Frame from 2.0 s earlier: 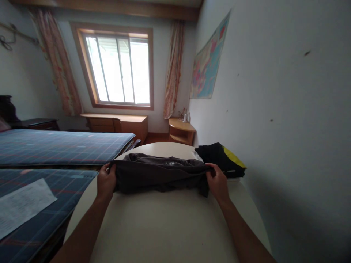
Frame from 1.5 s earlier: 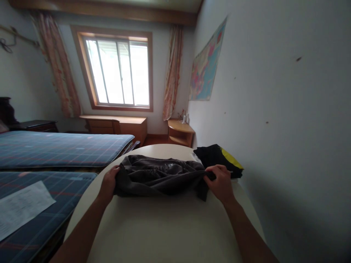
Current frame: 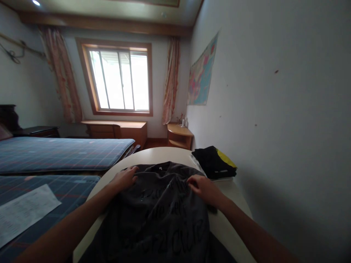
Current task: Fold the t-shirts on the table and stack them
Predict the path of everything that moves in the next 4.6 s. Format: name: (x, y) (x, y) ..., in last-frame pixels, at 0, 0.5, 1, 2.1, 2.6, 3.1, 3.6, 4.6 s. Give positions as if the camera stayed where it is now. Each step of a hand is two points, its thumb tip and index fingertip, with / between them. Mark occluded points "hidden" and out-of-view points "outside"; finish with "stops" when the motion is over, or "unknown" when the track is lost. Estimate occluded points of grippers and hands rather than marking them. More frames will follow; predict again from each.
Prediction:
dark gray t-shirt with black lettering: (159, 213) (160, 207) (159, 200) (158, 193) (155, 198) (157, 200) stops
right hand: (190, 186)/(187, 185) (196, 173)/(194, 172) (187, 153)/(186, 153) (177, 154)/(179, 150) (172, 166)/(174, 162) (190, 163)/(190, 162) (181, 158)/(186, 157) (191, 144)/(190, 145)

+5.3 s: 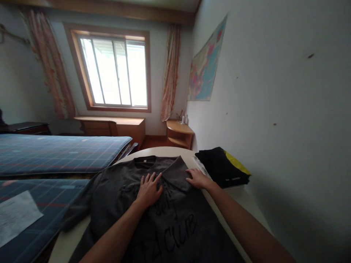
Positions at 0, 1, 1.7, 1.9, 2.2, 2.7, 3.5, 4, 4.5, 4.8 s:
left hand: (161, 186)/(161, 173) (160, 183)/(163, 175) (164, 188)/(165, 177) (166, 189)/(165, 176) (165, 183)/(164, 176) (162, 184)/(161, 174) (163, 179)/(161, 170) (168, 185)/(167, 173) (179, 169)/(180, 162) (183, 168)/(183, 163)
right hand: (187, 179)/(185, 172) (177, 168)/(181, 162) (179, 164)/(181, 160) (184, 169)/(187, 170) (185, 172)/(187, 175) (190, 170)/(193, 166) (196, 177)/(195, 173) (196, 179)/(194, 175) (192, 185)/(184, 180) (195, 195)/(183, 192)

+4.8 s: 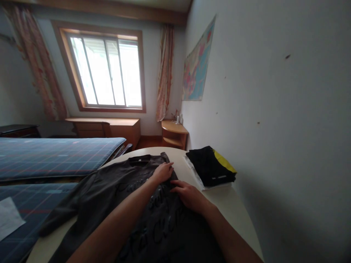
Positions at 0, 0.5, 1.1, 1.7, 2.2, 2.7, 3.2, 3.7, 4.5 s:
dark gray t-shirt with black lettering: (143, 212) (142, 217) (128, 218) (126, 219) (128, 215) (142, 207) (155, 208) (149, 218) (149, 218)
left hand: (172, 168)/(173, 163) (165, 171)/(167, 161) (150, 169)/(149, 160) (144, 177)/(148, 167) (157, 171)/(162, 171) (170, 163)/(172, 162) (178, 173)/(178, 167) (161, 200)/(163, 187) (163, 215)/(162, 195)
right hand: (182, 194)/(170, 192) (187, 212)/(186, 205) (160, 244)/(156, 218) (162, 230)/(161, 230) (170, 217)/(172, 216) (183, 202)/(181, 200) (182, 206)/(187, 213) outside outside/(157, 240)

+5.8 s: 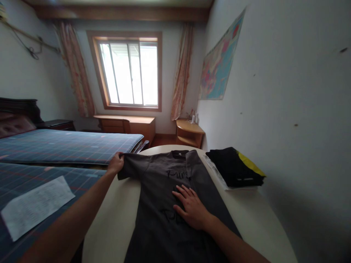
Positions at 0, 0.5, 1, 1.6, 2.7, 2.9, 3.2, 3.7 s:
dark gray t-shirt with black lettering: (173, 201) (173, 200) (173, 200) (178, 200) (176, 198) (177, 196) (177, 193) (176, 191)

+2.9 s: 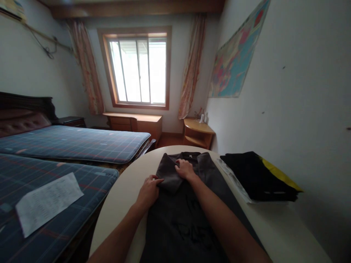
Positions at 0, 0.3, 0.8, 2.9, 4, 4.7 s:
dark gray t-shirt with black lettering: (189, 205) (189, 201) (188, 199) (202, 205) (198, 203) (199, 208)
left hand: (154, 188)/(163, 180) (156, 187)/(166, 181) (160, 180)/(161, 184) (193, 206)/(198, 190) (192, 199)/(194, 180) (186, 209)/(184, 199)
right hand: (176, 167)/(176, 162) (166, 161)/(165, 156) (163, 161)/(162, 158) (195, 171)/(193, 160) (194, 177)/(196, 169) (198, 193)/(194, 183)

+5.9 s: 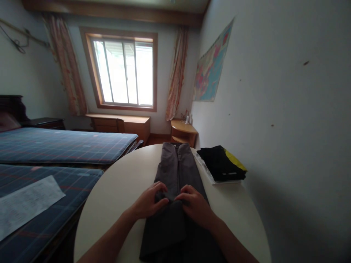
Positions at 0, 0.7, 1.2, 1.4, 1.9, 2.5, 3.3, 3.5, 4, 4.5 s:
dark gray t-shirt with black lettering: (178, 194) (173, 201) (171, 201) (171, 202) (179, 199) (179, 196) (177, 194) (177, 194) (179, 194) (180, 198)
left hand: (167, 200)/(168, 192) (142, 171)/(145, 178) (138, 187)/(137, 186) (131, 191)/(129, 188) (168, 222)/(172, 197) outside/(175, 249) (162, 262)/outside (161, 255)/(170, 252) outside/(181, 256) (152, 213)/(155, 205)
right hand: (183, 203)/(175, 201) (133, 241)/(134, 203) outside/(178, 242) outside/(177, 261) outside (190, 232)/(180, 215) (179, 169)/(178, 165) (176, 176)/(176, 170) (178, 211)/(175, 204) (169, 257)/(164, 255)

